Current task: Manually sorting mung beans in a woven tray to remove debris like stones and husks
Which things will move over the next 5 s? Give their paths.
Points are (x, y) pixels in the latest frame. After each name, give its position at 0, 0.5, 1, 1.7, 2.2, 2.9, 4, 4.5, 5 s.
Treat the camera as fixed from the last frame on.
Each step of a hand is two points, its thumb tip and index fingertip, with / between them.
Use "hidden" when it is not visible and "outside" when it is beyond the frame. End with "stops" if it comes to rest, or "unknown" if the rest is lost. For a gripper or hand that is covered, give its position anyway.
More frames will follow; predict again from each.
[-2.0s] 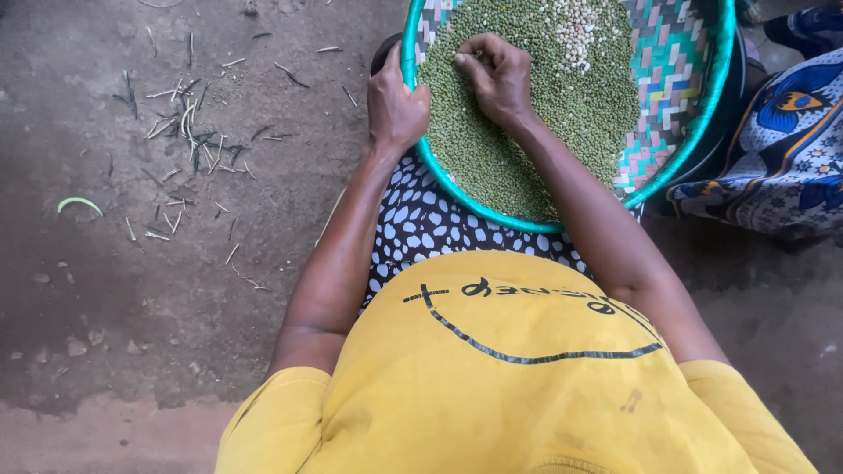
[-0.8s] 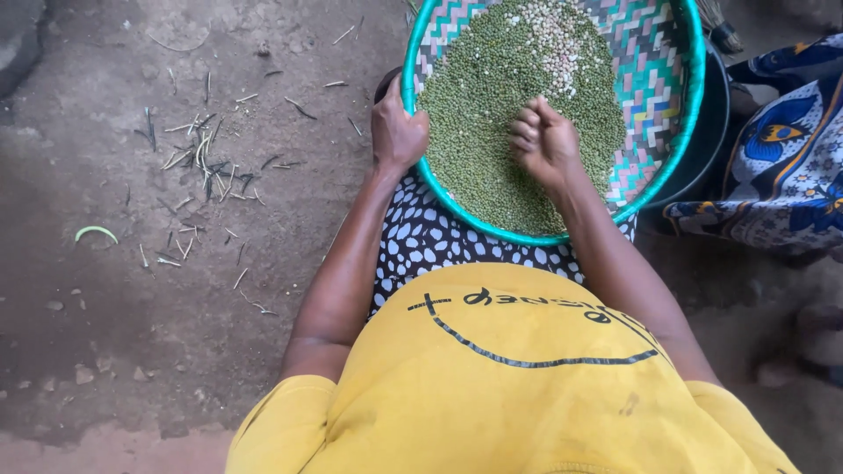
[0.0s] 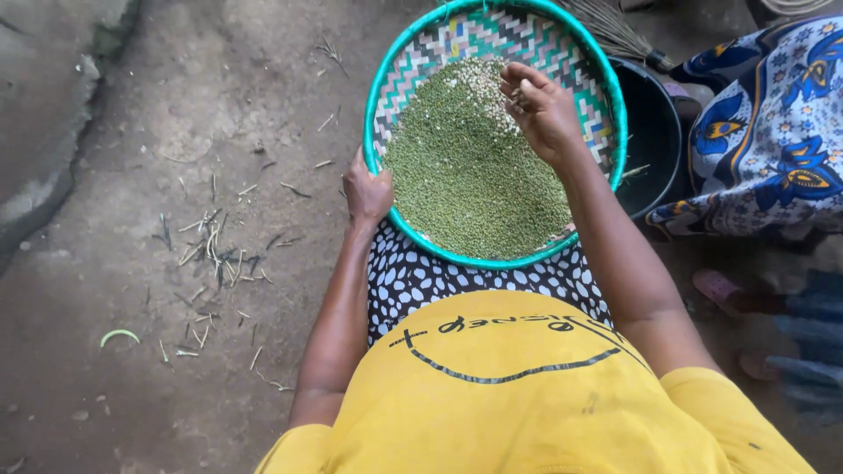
woven tray with turquoise rim: (495, 132) (481, 138) (477, 142) (478, 144) (480, 142) (474, 142) (495, 129) (495, 135) (492, 129)
pile of green mung beans: (477, 161) (466, 165) (473, 161) (464, 167) (478, 159) (461, 164) (481, 155) (490, 151) (486, 144)
left hand: (382, 177)/(373, 142) (368, 173)/(367, 155) (367, 167)/(367, 158) (373, 175)/(372, 162) (374, 175)/(370, 159) (369, 172)/(367, 157) (382, 173)/(374, 141) stops
right hand: (528, 84)/(519, 64) (454, 107)/(460, 71) (425, 202)/(422, 189) (487, 176)/(502, 128) (461, 240)/(455, 183) (451, 156)/(451, 133) (453, 163)/(464, 157) (518, 203)/(504, 153) (444, 183)/(404, 149)

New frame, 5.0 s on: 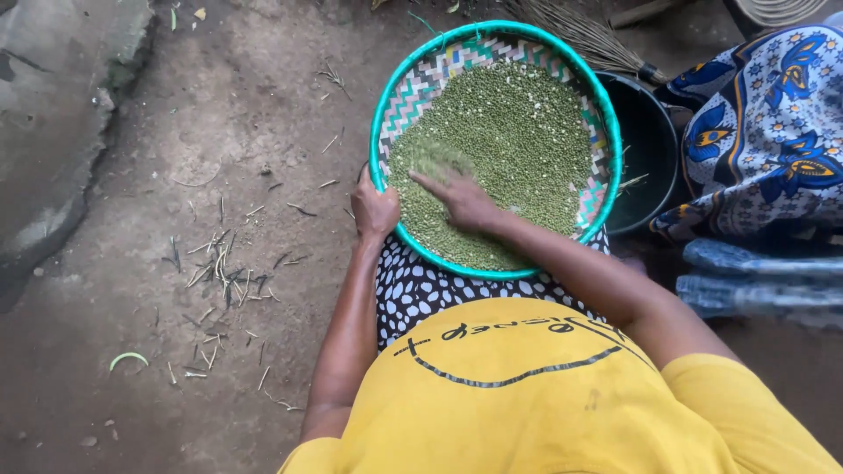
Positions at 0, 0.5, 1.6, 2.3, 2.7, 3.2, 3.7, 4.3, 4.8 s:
woven tray with turquoise rim: (495, 149) (495, 152) (499, 148) (496, 133) (493, 130) (498, 133) (497, 134) (479, 138) (480, 138)
pile of green mung beans: (490, 163) (487, 166) (493, 160) (490, 145) (486, 130) (491, 136) (491, 140) (478, 142) (483, 145)
left hand: (388, 193)/(379, 160) (387, 190)/(380, 157) (389, 190)/(381, 158) (385, 176)/(372, 142) (390, 177)/(377, 144) (390, 178)/(380, 142) (391, 178)/(378, 146) (391, 173)/(352, 147) (373, 191)/(354, 146)
right hand: (449, 202)/(410, 171) (510, 161)/(504, 124) (482, 230)/(461, 203) (502, 257)/(479, 241) (472, 241)/(443, 228) (477, 133)/(464, 113) (507, 257)/(508, 254) (493, 256)/(494, 252) outside

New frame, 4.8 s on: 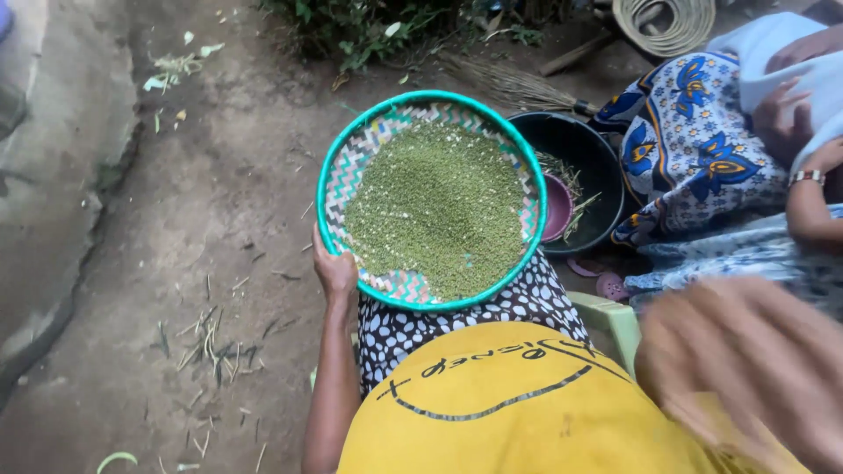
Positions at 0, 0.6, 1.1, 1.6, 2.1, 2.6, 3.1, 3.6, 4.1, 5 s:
woven tray with turquoise rim: (432, 200) (442, 185) stops
pile of green mung beans: (436, 205) (435, 186) (440, 197) stops
left hand: (341, 260)/(319, 222) (351, 241)/(324, 203) (355, 241)/(329, 201) (358, 241)/(331, 202) (359, 241)/(331, 203) (357, 243)/(331, 205) (356, 248)/(331, 208) (348, 239)/(319, 203) (352, 229)/(336, 206) (347, 229)/(333, 208)
right hand: (774, 351)/(768, 362) (444, 301)/(412, 288) (460, 184)/(445, 185) (489, 182)/(483, 175) (474, 196)/(471, 194) (457, 277)/(458, 272) (457, 289)/(458, 288) (469, 255)/(464, 250) (474, 257)/(456, 242) (472, 260)/(469, 255)

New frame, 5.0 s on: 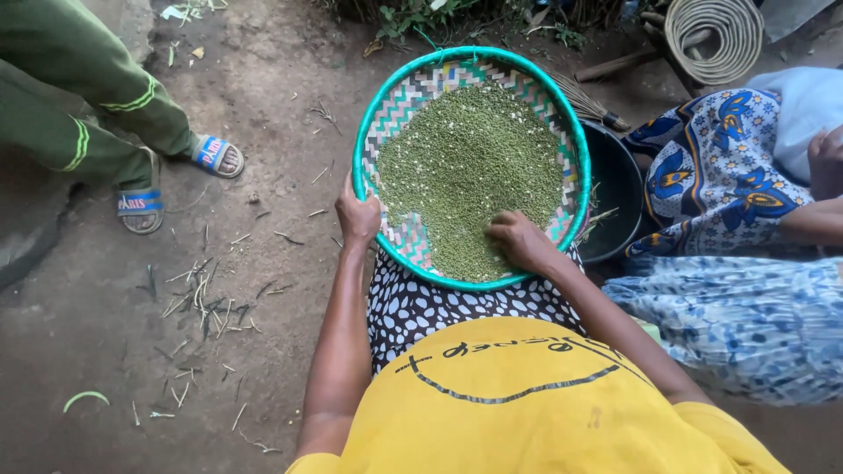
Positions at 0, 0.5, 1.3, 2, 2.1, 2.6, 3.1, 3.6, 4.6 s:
right hand: (492, 243)/(490, 238) (540, 211)/(521, 202) (490, 209)/(493, 208) (513, 198)/(509, 190) (524, 197)/(519, 195) (523, 245)/(520, 243) (520, 255)/(522, 253) (526, 234)/(523, 229) (526, 245)/(515, 240)

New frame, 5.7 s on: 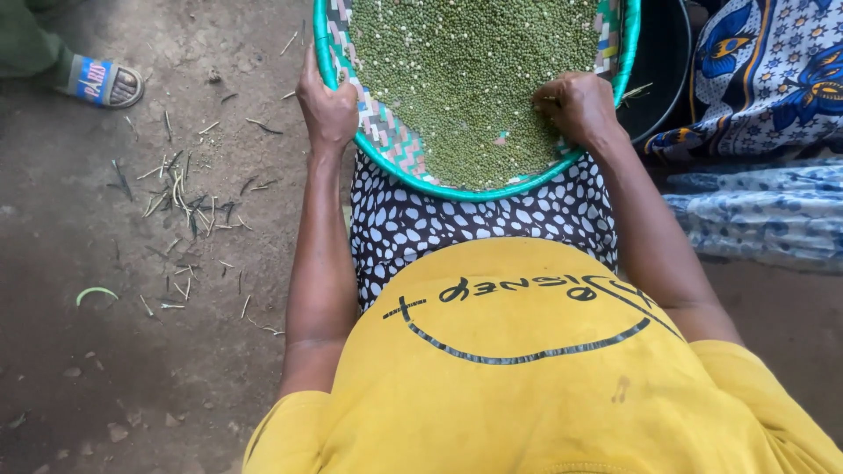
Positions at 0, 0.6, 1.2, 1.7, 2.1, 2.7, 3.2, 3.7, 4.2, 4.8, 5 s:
right hand: (542, 98)/(533, 96) (560, 59)/(551, 73) (523, 105)/(516, 109) (551, 81)/(546, 73) (505, 95)/(498, 97) (512, 92)/(510, 91) (517, 113)/(510, 112) (509, 130)/(504, 132) (509, 130)/(504, 133) (520, 105)/(519, 104) (504, 116)/(497, 116)

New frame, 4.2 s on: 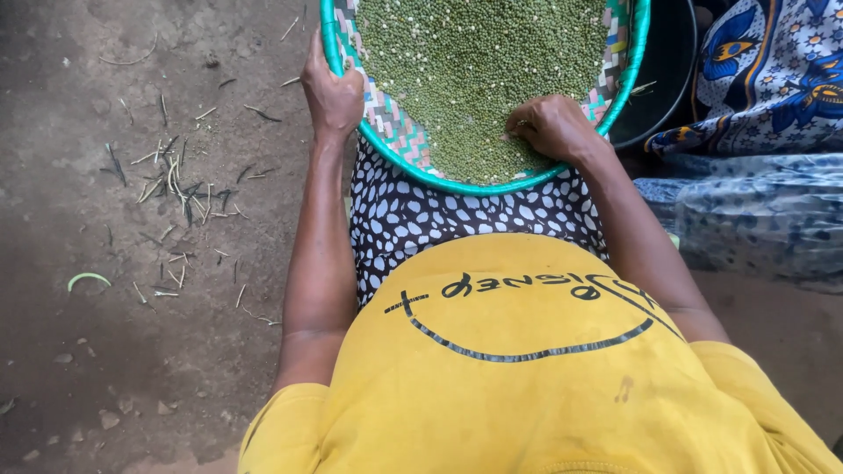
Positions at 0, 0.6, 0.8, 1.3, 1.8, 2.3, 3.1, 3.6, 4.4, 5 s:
right hand: (515, 126)/(509, 129) (527, 101)/(526, 100) (510, 112)/(504, 111) (504, 118)/(498, 121) (502, 119)/(495, 117) (498, 131)/(494, 128) (511, 117)/(503, 114) (490, 135)/(484, 135) (493, 145)/(486, 141) (493, 138)/(492, 137)

